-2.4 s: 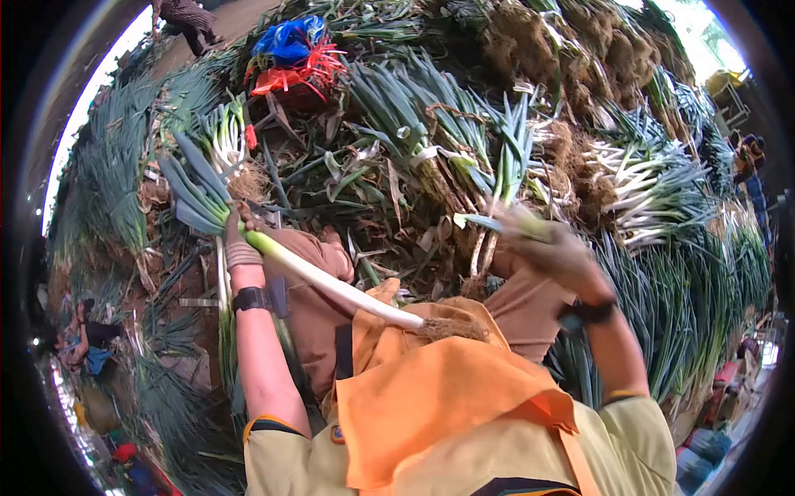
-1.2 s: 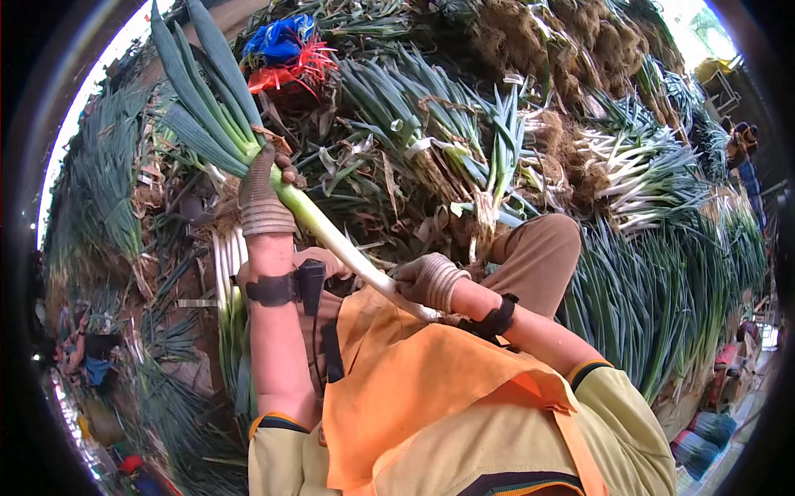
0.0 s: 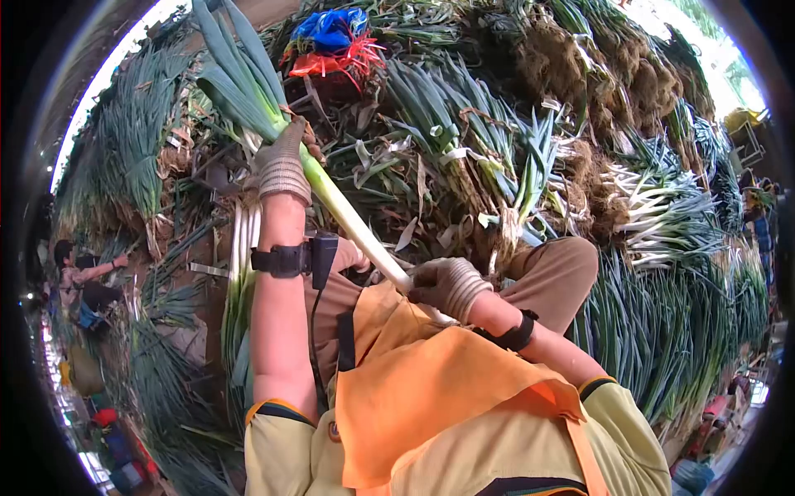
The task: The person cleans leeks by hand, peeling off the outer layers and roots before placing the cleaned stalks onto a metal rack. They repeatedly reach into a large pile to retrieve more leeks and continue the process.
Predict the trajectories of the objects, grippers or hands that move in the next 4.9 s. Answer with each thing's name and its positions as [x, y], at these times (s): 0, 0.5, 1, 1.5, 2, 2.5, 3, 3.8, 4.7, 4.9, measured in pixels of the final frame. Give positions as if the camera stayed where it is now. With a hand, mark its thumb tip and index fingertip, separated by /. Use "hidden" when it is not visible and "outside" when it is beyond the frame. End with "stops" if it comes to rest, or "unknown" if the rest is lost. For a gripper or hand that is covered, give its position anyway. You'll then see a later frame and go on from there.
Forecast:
thick leek with long white stalk: [318, 181] [326, 183] [332, 184] [335, 172] [374, 169] [389, 174] [313, 182] [367, 244] [207, 297] [206, 305]
left hand: [305, 115]/[305, 125] [317, 131]/[311, 136] [322, 133]/[318, 136] [325, 121]/[319, 129] [367, 125]/[363, 131] [390, 125]/[383, 131] [290, 138]/[290, 136] [343, 259]/[343, 228] [224, 329]/[225, 325] [218, 322]/[219, 323]
right hand: [413, 296]/[414, 285] [426, 297]/[431, 285] [438, 306]/[436, 297] [452, 296]/[445, 258] [456, 234]/[457, 215] [455, 234]/[448, 217] [472, 294]/[455, 271] [528, 209]/[530, 188] [483, 221]/[486, 218] [466, 262]/[465, 267]

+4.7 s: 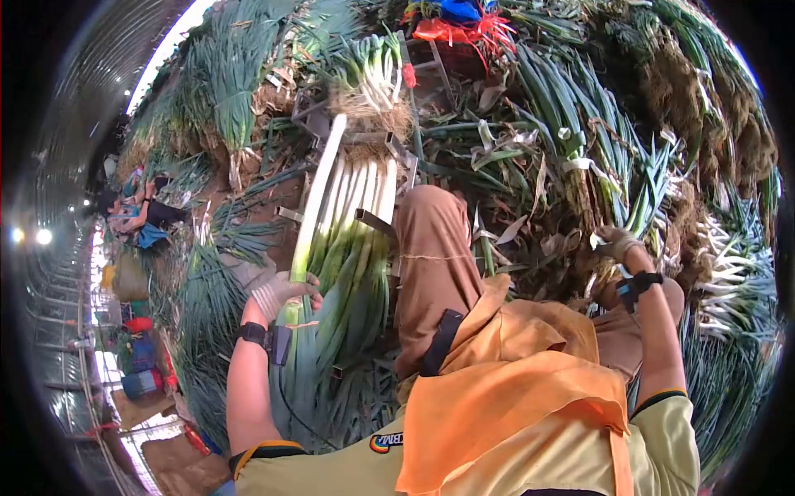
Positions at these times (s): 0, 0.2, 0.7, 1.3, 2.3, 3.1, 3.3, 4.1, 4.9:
thick leek with long white stalk: [302, 254] [295, 258] [313, 203] [370, 194] [271, 246] [305, 240] [310, 244] [312, 230] [312, 230]
leafy leek with brown outer skin: hidden hidden hidden hidden hidden hidden hidden [637, 246] [598, 235]
left hand: [315, 292]/[315, 287] [304, 280]/[304, 280] [324, 208]/[330, 217] [390, 208]/[382, 197] [279, 260]/[270, 254] [309, 257]/[300, 256] [313, 254]/[308, 253] [290, 235]/[284, 235] [596, 249]/[597, 238]
right hand: [596, 244]/[598, 241] [568, 279]/[565, 283] [452, 240]/[446, 230] [478, 186]/[474, 195] [581, 281]/[582, 271] [537, 261]/[543, 256] [513, 252]/[519, 249] [622, 248]/[624, 253] [585, 237]/[588, 235]

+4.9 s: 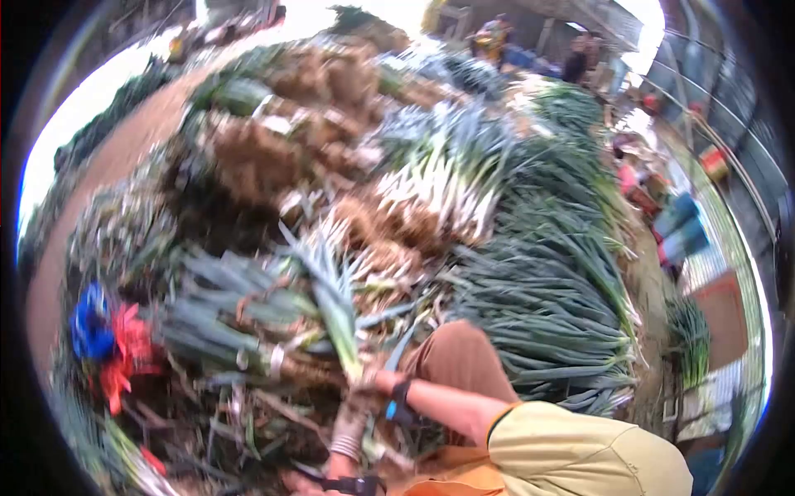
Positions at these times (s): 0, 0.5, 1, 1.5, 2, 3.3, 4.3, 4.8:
slender curved leek: [348, 360] [279, 382] [345, 452] [317, 488] outside outside [284, 495] [285, 489]
leafy leek with brown outer skin: [353, 347] [312, 328] [346, 320] stops
left hand: [367, 413]/[355, 399] [351, 454]/[337, 448] [373, 463]/[367, 453] [250, 491]/[239, 462] outside outside outside [296, 487]/[279, 478]
right hand: [351, 389]/[349, 378] [332, 371]/[336, 366] [361, 460]/[342, 455] outside outside outside outside outside

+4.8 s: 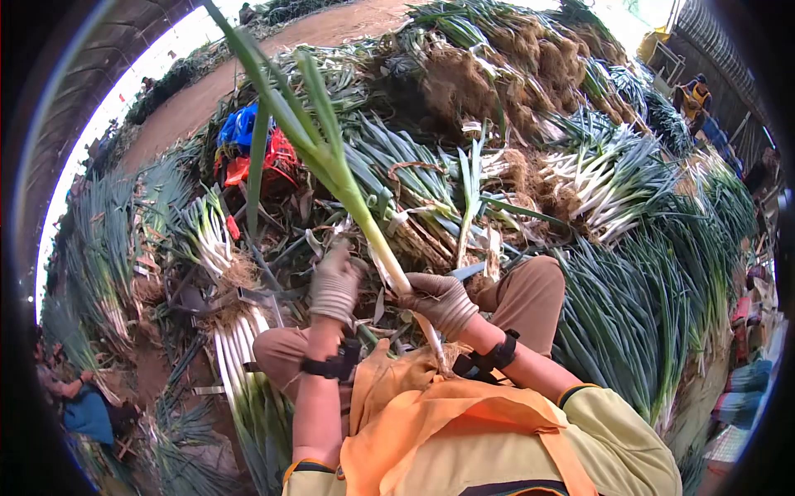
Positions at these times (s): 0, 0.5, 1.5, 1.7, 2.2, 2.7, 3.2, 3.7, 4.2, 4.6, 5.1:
slender curved leek: [365, 221] [312, 239] [246, 235] [239, 242] [251, 257] [224, 266] [215, 255] [184, 221] [205, 250] hidden hidden
leafy leek with brown outer skin: [468, 221] [468, 221] [468, 221] [468, 221] [468, 221] [468, 221] [468, 221] [468, 221] [465, 222] [436, 207] [376, 213]
left hand: [355, 259]/[350, 246] [281, 188]/[301, 182] [226, 204]/[230, 205] [207, 199]/[209, 207] [223, 216]/[227, 225] [186, 237]/[192, 236] [211, 247]/[214, 233] [195, 230]/[195, 221] [208, 256]/[207, 258] [270, 236]/[276, 236] [374, 205]/[389, 213]
right hand: [401, 302]/[396, 285] [374, 258]/[361, 251] [387, 330]/[383, 333] [424, 315]/[412, 310] [382, 340]/[382, 338] [437, 314]/[421, 282] [344, 339]/[343, 340] [243, 281]/[241, 280] [454, 255]/[466, 257] [417, 256]/[428, 260] [395, 301]/[395, 294]

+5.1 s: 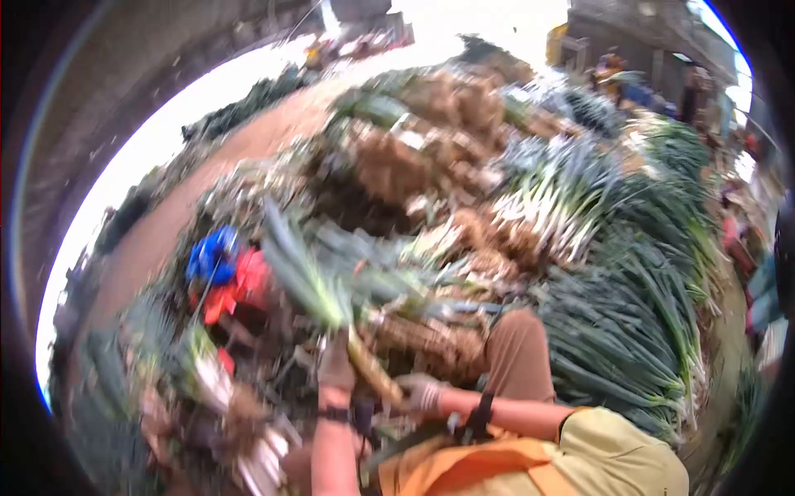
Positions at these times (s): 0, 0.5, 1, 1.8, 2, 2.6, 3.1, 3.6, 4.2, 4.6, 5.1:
leafy leek with brown outer skin: [348, 335] [357, 368] [341, 382] [333, 398] [338, 397] [207, 361] [287, 377] [332, 379] [328, 406] [310, 399] [314, 385]
left hand: [343, 330]/[359, 332] [335, 349]/[327, 333] [325, 380]/[326, 366] [321, 405]/[319, 369] [324, 392]/[321, 374] [154, 324]/[164, 317] [244, 355]/[264, 347] [303, 367]/[325, 363] [337, 406]/[341, 406] [305, 407]/[297, 387] [340, 405]/[342, 401]
right hand: [391, 403]/[389, 396] [364, 366]/[357, 360] [409, 388]/[399, 380] [392, 436]/[380, 420] [396, 429]/[393, 414] [458, 401]/[452, 393] [356, 442]/[341, 424] [396, 448]/[385, 438] [406, 455]/[388, 446] [393, 427]/[383, 407] [393, 418]/[385, 397]

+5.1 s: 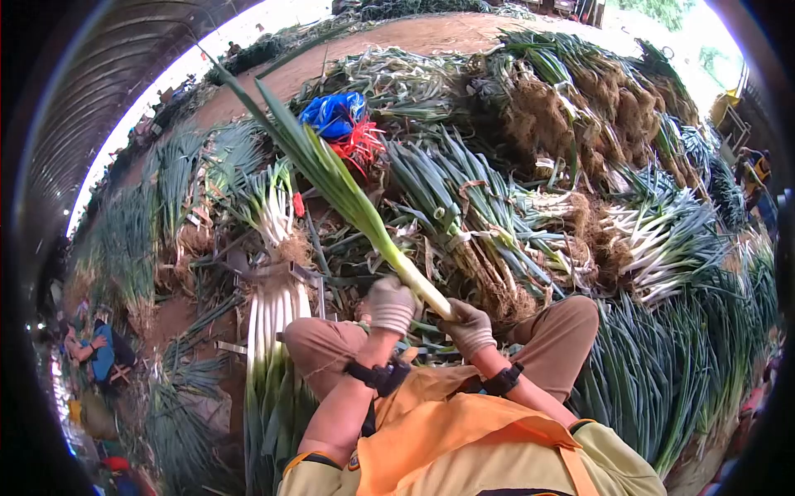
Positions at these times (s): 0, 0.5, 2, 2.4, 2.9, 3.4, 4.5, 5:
leafy leek with brown outer skin: [390, 253] [367, 216] [373, 260] [395, 253] [398, 258] [363, 244] [317, 310] [302, 299]
left hand: [400, 286]/[403, 284] [377, 280]/[376, 266] [364, 243]/[375, 232] [394, 233]/[393, 229] [400, 233]/[397, 234] [356, 225]/[356, 214] [286, 291]/[295, 290] [288, 260]/[296, 263]
right hand: [438, 325]/[445, 302] [429, 310]/[416, 286] [433, 345]/[430, 335] [415, 307]/[420, 297] [426, 307]/[429, 305] [451, 322]/[455, 323] [452, 368]/[444, 366] [523, 319]/[522, 298]

